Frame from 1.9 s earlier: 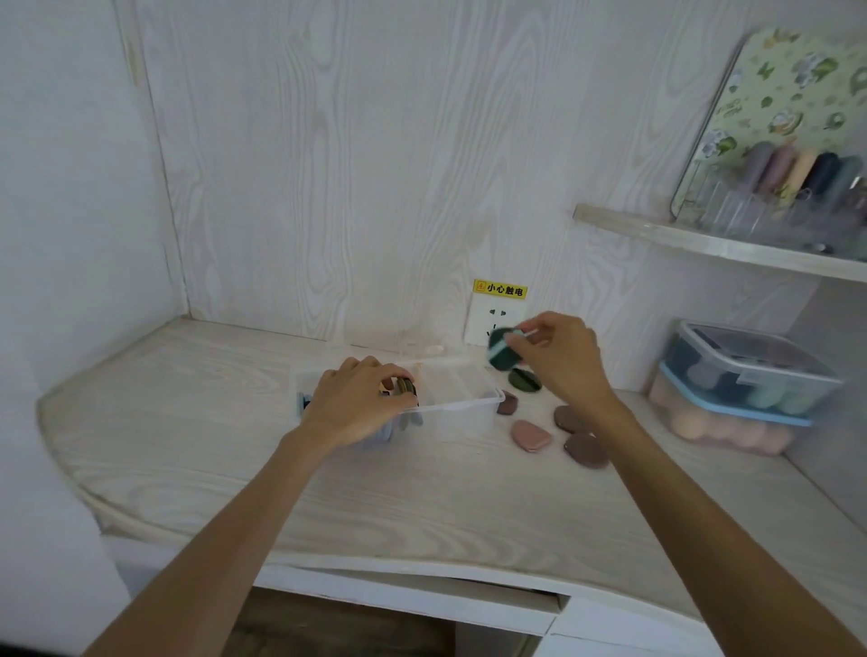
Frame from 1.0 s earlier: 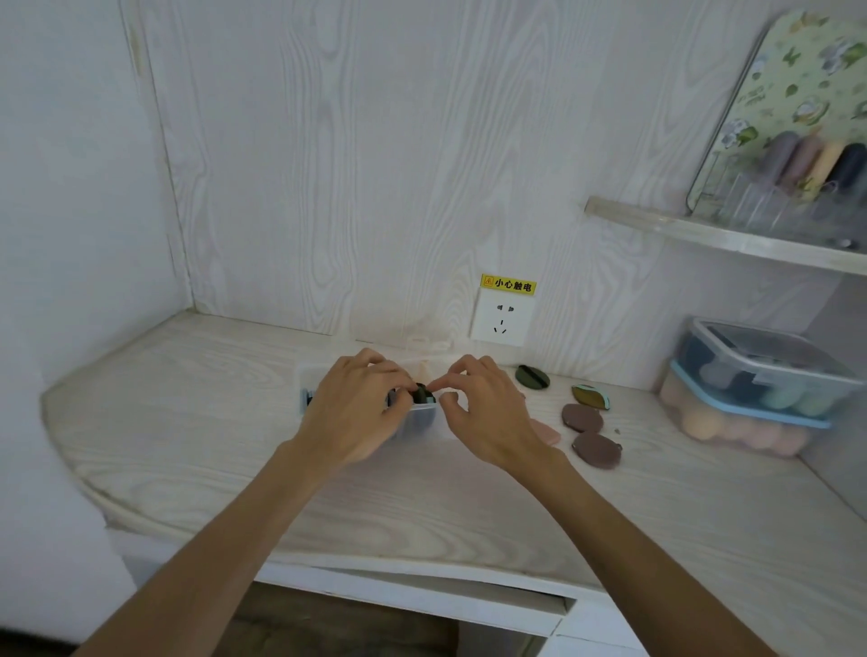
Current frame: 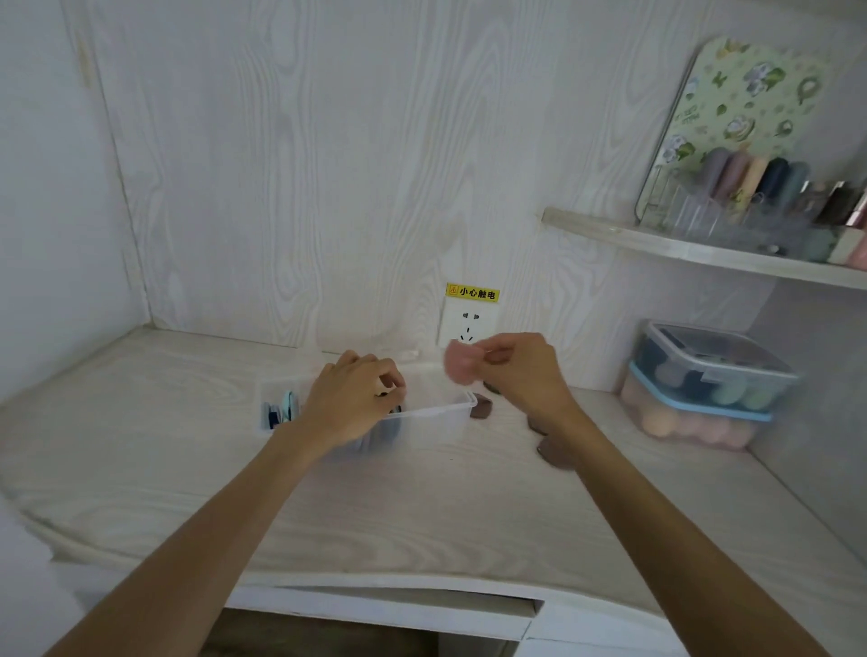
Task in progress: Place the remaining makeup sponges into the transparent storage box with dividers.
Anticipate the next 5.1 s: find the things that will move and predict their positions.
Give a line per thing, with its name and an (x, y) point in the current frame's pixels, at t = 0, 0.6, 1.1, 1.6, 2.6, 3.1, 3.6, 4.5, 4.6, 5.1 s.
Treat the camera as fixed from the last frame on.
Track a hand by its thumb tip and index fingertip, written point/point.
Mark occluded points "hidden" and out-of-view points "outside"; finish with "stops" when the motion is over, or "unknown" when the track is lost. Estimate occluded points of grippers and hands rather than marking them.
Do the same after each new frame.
pink teardrop puff: (462, 362) (426, 393) hidden hidden hidden hidden hidden hidden hidden hidden
brown makeup puff: (557, 452) (557, 452) (558, 450) (425, 381) hidden hidden hidden (420, 395) (420, 395) hidden
brown makeup puff: (480, 406) (480, 406) (480, 406) (480, 405) (480, 402) (436, 367) (423, 388) (429, 395) (429, 395) hidden
left hand: (405, 385)/(404, 384) (417, 391)/(409, 387) (412, 397)/(413, 391) (413, 396)/(405, 388) (419, 395)/(416, 389) (419, 393)/(417, 386) (417, 390)/(415, 379) (407, 373)/(424, 364) (413, 376)/(431, 369) (431, 383)/(427, 376)
right hand: (468, 363)/(466, 353) (428, 379)/(423, 401) (558, 453)/(570, 433) (422, 362)/(431, 379) (466, 408)/(482, 395) (440, 356)/(439, 346) (423, 373)/(420, 368) (428, 380)/(420, 377) (469, 366)/(459, 364) (530, 418)/(551, 418)

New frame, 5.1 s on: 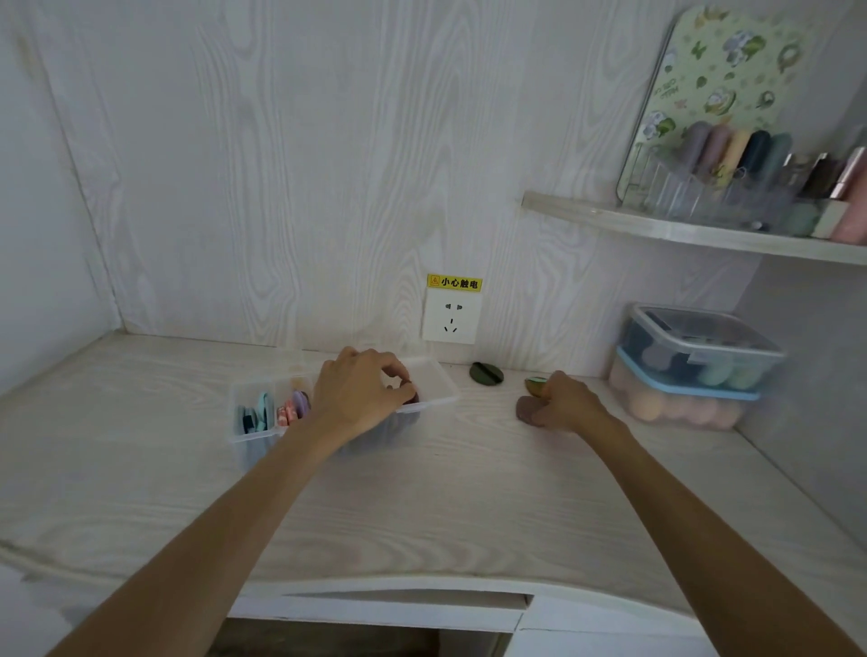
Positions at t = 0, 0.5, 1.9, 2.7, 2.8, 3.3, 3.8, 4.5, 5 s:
brown makeup puff: (532, 410) (499, 376) (410, 400) (405, 390) stops
olive green puff with black ribbon: (486, 374) (486, 374) (486, 374) (447, 338) (436, 359) (419, 395) (408, 389) hidden hidden
olive brown puff with mint ribbon: (536, 386) (536, 386) (536, 386) (536, 386) (536, 386) (536, 386) (534, 386) (430, 378) (430, 389)
left hand: (412, 378)/(409, 371) (417, 379)/(423, 374) (423, 383)/(424, 388) (430, 398)/(420, 371) (431, 399)/(419, 364) (429, 396)/(425, 382) (429, 399)/(426, 387) (437, 393)/(422, 381) (433, 397)/(423, 374)
right hand: (517, 408)/(539, 407) (504, 383)/(507, 382) (427, 390)/(426, 407) (453, 337)/(461, 321) (442, 356)/(447, 338) (433, 383)/(437, 387) (532, 377)/(548, 392) (428, 377)/(436, 358) (429, 382)/(427, 367)

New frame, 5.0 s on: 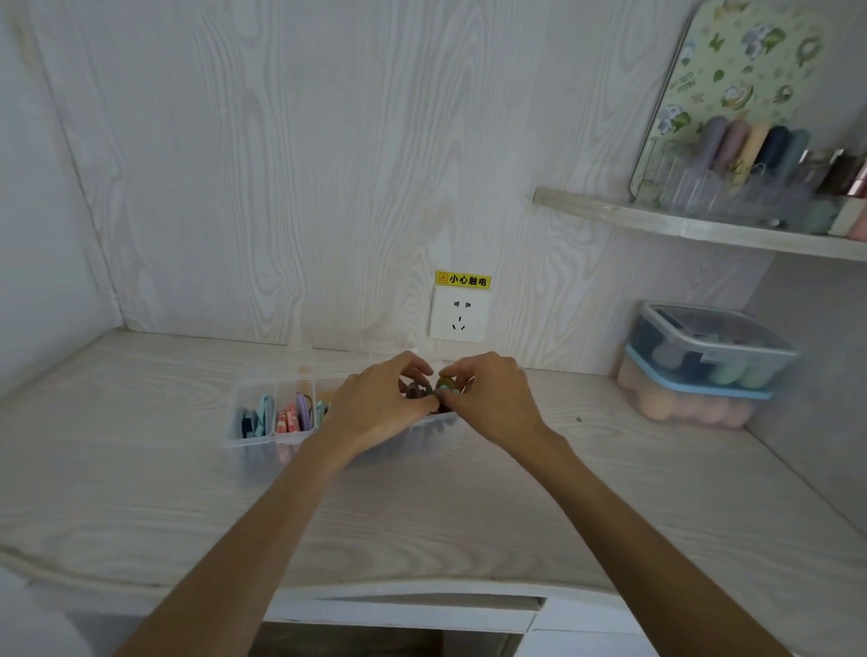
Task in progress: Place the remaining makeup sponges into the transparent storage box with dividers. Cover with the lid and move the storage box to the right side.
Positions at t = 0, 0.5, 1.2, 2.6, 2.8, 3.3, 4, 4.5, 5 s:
clear divided storage box with orange handle: (347, 427) (347, 427) (347, 427) (376, 437) (406, 437) (414, 401) (423, 415) stops
brown makeup puff: (417, 390) hidden hidden (450, 416) (450, 416) (450, 416) (450, 416) hidden hidden
olive brown puff with mint ribbon: (446, 390) hidden hidden (495, 415) (495, 415) (495, 415) (495, 415) hidden hidden
left hand: (445, 397)/(434, 373) (427, 411)/(433, 367) (440, 412)/(419, 355) (272, 373)/(281, 384) (306, 369)/(327, 377) (299, 285)/(333, 300) (300, 286)/(344, 306) (380, 446)/(379, 389) (384, 427)/(388, 398)
right hand: (440, 382)/(437, 367) (443, 405)/(426, 381) (438, 402)/(422, 376) (461, 378)/(449, 385) (482, 380)/(465, 389) (528, 330)/(493, 315) (552, 307)/(497, 326) (480, 442)/(471, 381) (483, 425)/(472, 394)

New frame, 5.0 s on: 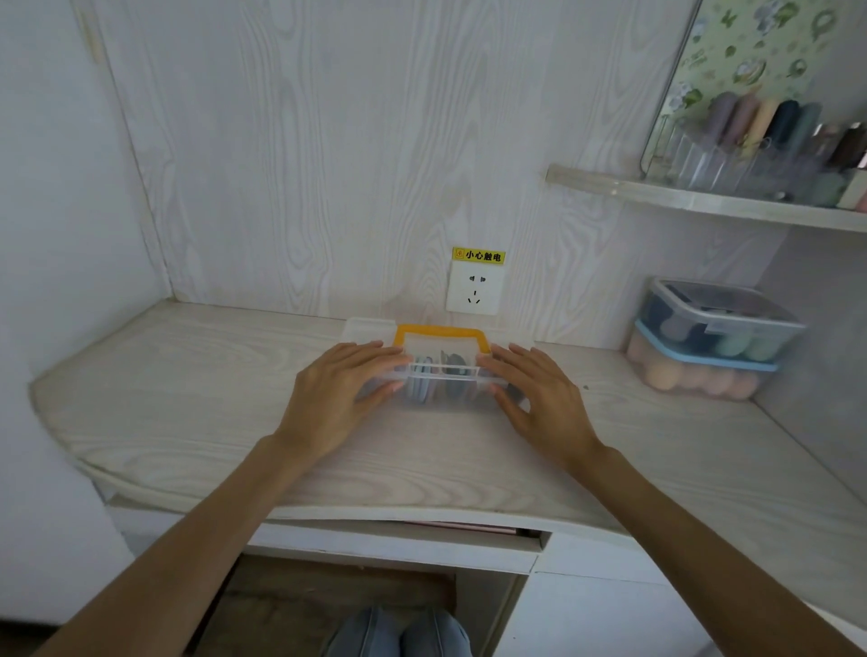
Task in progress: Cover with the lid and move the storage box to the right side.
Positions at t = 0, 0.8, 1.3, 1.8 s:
clear divided storage box with orange handle: (438, 370) (463, 350) (565, 339) (563, 336)
left hand: (402, 380)/(406, 357) (400, 330)/(402, 345) (512, 326)/(506, 336) (517, 315)/(486, 320)
right hand: (491, 383)/(482, 356) (559, 338)/(552, 350) (616, 334)/(611, 352) (612, 325)/(602, 336)

